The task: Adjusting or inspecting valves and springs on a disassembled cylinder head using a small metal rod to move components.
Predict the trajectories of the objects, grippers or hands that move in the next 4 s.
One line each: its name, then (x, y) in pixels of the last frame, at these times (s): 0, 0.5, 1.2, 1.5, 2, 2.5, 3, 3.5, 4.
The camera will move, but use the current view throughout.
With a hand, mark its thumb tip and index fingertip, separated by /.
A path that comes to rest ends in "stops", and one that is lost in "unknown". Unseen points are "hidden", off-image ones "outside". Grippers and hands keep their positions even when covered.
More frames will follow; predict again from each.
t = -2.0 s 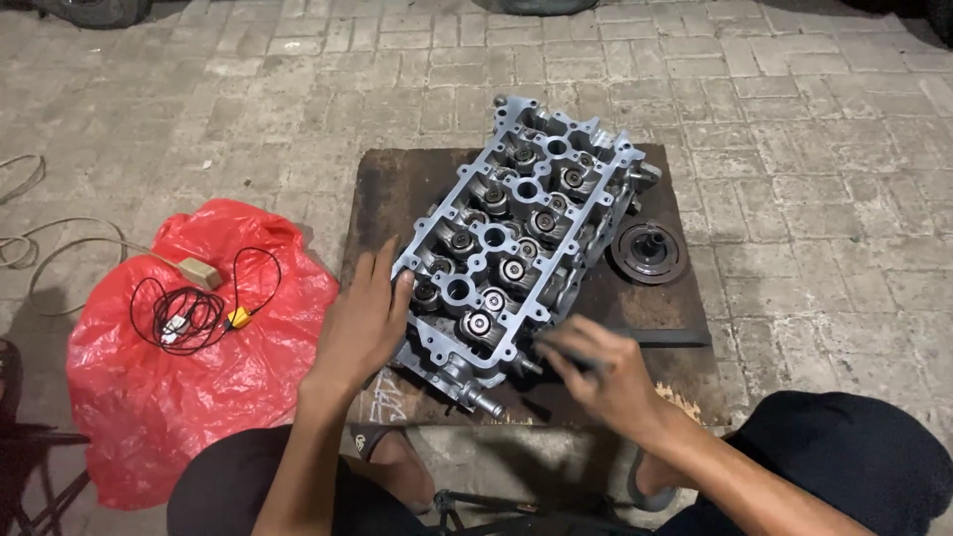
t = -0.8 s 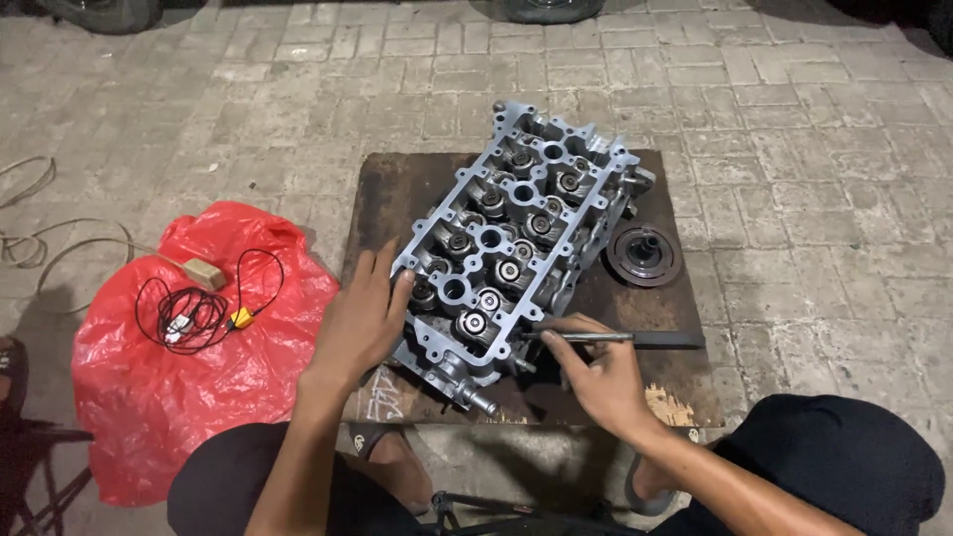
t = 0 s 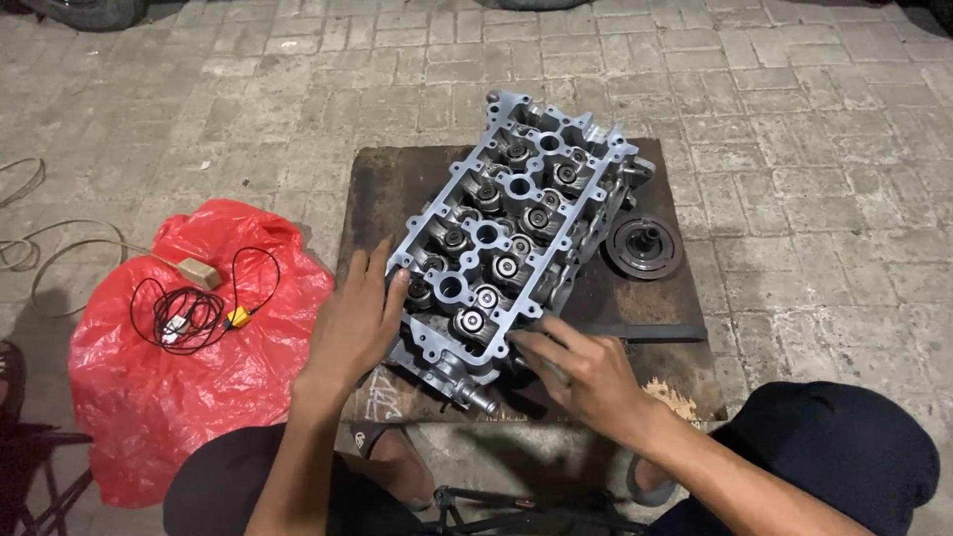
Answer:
thin metal rod tool: (545, 362) (549, 368) (583, 333) (564, 364) (575, 332) (561, 353) (580, 327) (537, 379) (578, 334)
right hand: (528, 350)/(516, 348) (539, 354)/(525, 352) (545, 330)/(541, 326) (541, 345)/(529, 344) (538, 328)/(529, 325) (537, 350)/(532, 345) (542, 324)/(535, 320) (569, 365)/(514, 343) (539, 329)/(530, 326)

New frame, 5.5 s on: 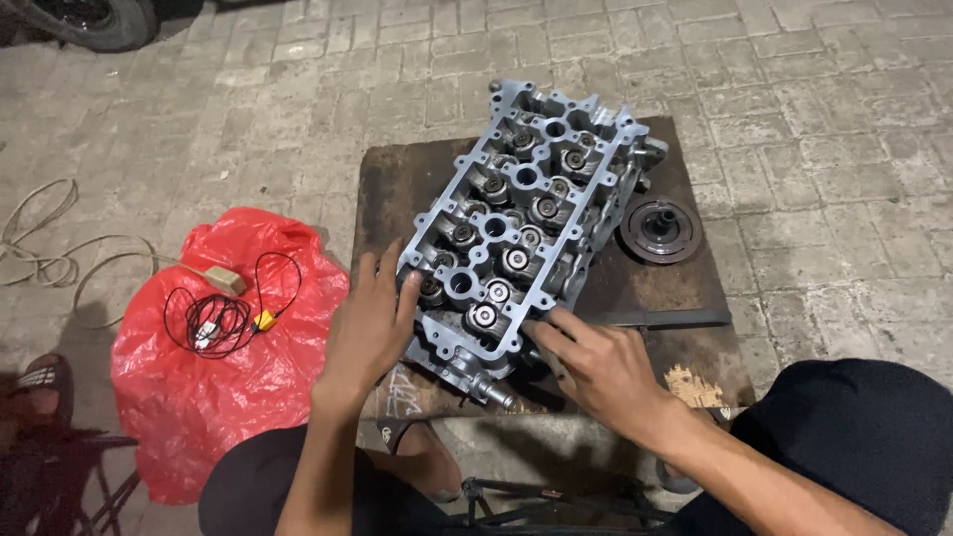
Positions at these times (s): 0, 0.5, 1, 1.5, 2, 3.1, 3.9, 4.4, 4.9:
thin metal rod tool: (552, 363) (602, 316) (556, 364) (605, 311) (661, 335) (594, 351) (582, 368) (604, 323) (570, 380)
right hand: (552, 346)/(533, 343) (566, 312)/(556, 307) (572, 348)/(530, 336) (570, 322)/(562, 309) (654, 311)/(595, 328) (562, 353)/(551, 335) (561, 353)/(566, 347) (569, 313)/(579, 339) (558, 362)/(562, 357)

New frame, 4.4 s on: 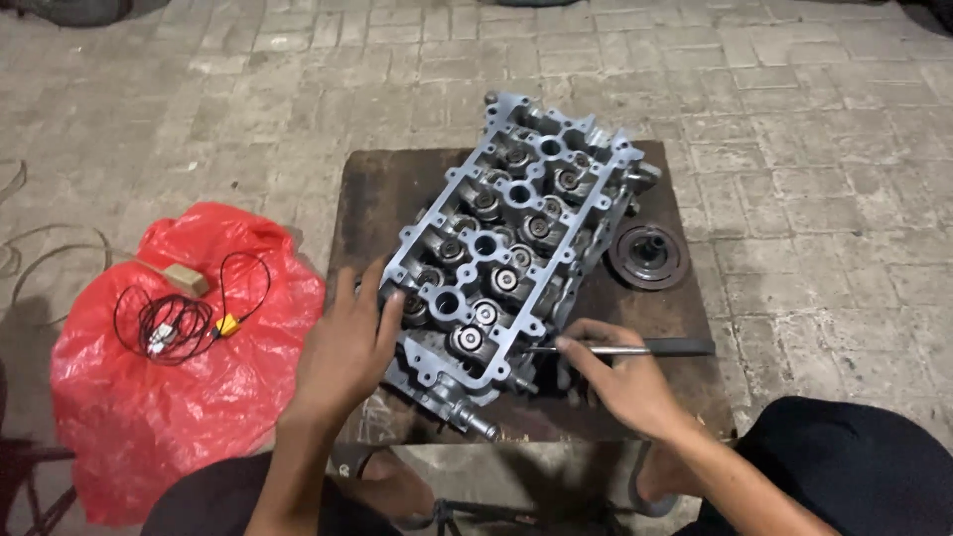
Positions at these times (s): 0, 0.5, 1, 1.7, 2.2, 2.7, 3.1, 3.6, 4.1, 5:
thin metal rod tool: (593, 350) (556, 408) (539, 384) (565, 406) (548, 390) (598, 351) (546, 398) (591, 360) (600, 376) (529, 349)
right hand: (558, 338)/(567, 365) (544, 389)/(548, 383) (529, 369)/(527, 378) (551, 388)/(536, 370) (539, 373)/(534, 368) (573, 349)/(559, 358) (542, 377)/(547, 377) (558, 346)/(550, 363) (571, 374)/(568, 359) (521, 367)/(512, 356)

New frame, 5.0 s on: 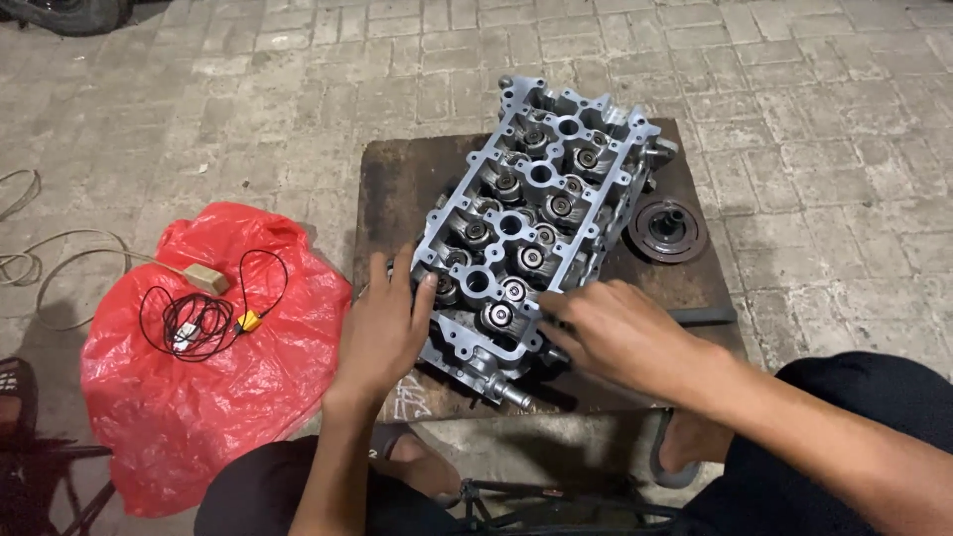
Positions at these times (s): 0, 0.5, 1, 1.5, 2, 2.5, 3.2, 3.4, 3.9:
thin metal rod tool: (557, 323) (613, 349) (638, 344) (608, 347) (608, 350) (588, 335) (604, 364) (616, 353) (598, 350)
right hand: (551, 340)/(540, 331) (581, 342)/(577, 335) (600, 334)/(599, 344) (571, 340)/(570, 337) (579, 336)/(576, 335) (551, 330)/(547, 314) (590, 344)/(573, 345) (582, 335)/(584, 338) (577, 336)/(574, 338)

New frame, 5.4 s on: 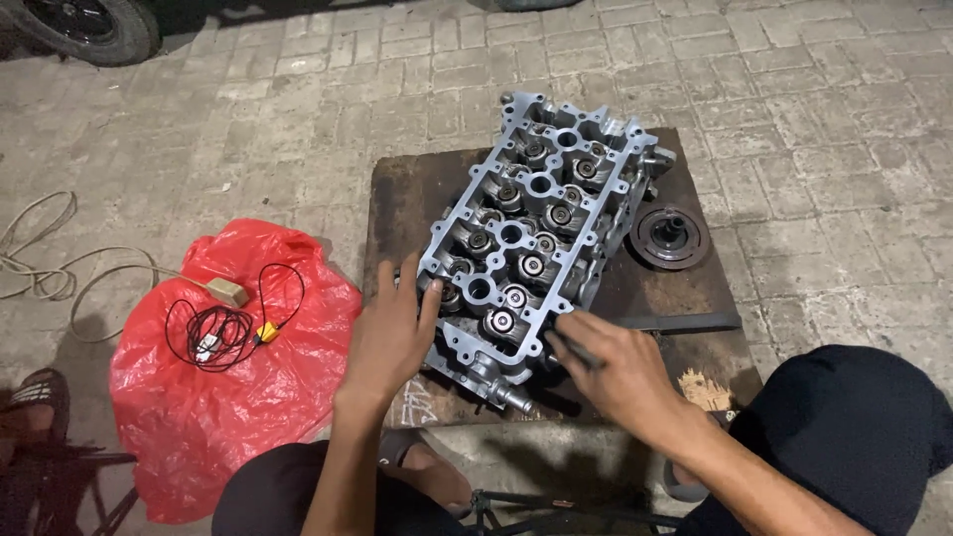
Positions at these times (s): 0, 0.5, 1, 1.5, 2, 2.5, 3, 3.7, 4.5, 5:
thin metal rod tool: (575, 348) (592, 368) (603, 338) (590, 370) (606, 328) (585, 366) (598, 343) (580, 366) (627, 323) (566, 358)
right hand: (551, 350)/(550, 341) (568, 349)/(568, 351) (563, 336)/(561, 310) (572, 351)/(564, 354) (568, 326)/(564, 329) (572, 346)/(565, 348) (564, 338)/(557, 327) (593, 350)/(565, 350) (595, 311)/(592, 336) (545, 354)/(550, 356)

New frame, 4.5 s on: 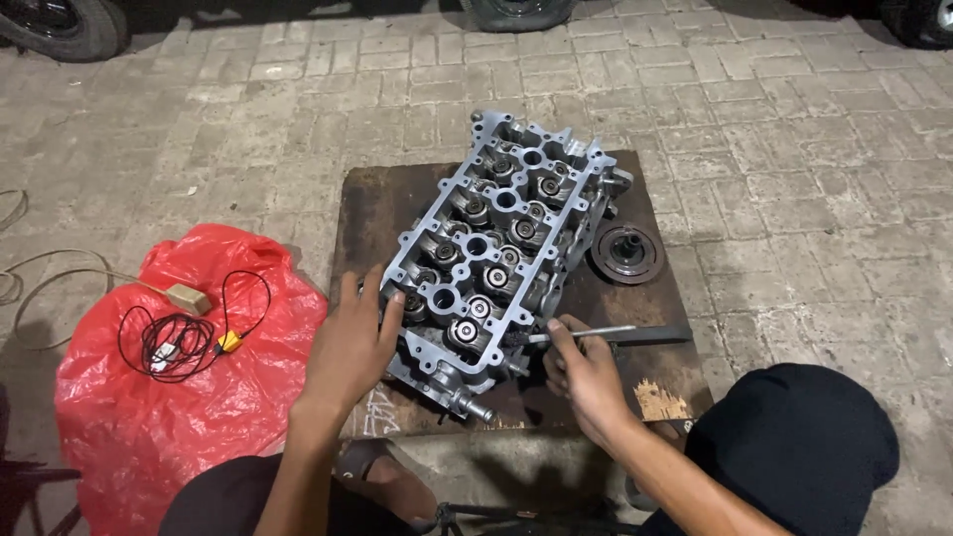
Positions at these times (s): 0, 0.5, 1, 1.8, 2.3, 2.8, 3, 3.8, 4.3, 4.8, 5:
thin metal rod tool: (584, 333) (527, 367) (587, 343) (602, 371) (567, 375) (572, 358) (575, 353) (561, 371) (577, 341) (559, 375) (556, 374)
right hand: (555, 322)/(551, 345) (506, 363)/(511, 365) (551, 338)/(549, 354) (558, 369)/(557, 353) (540, 366)/(525, 347) (537, 357)/(533, 338) (540, 346)/(536, 339) (546, 361)/(535, 341) (536, 342)/(531, 338) (536, 362)/(529, 345) (536, 358)/(528, 345)

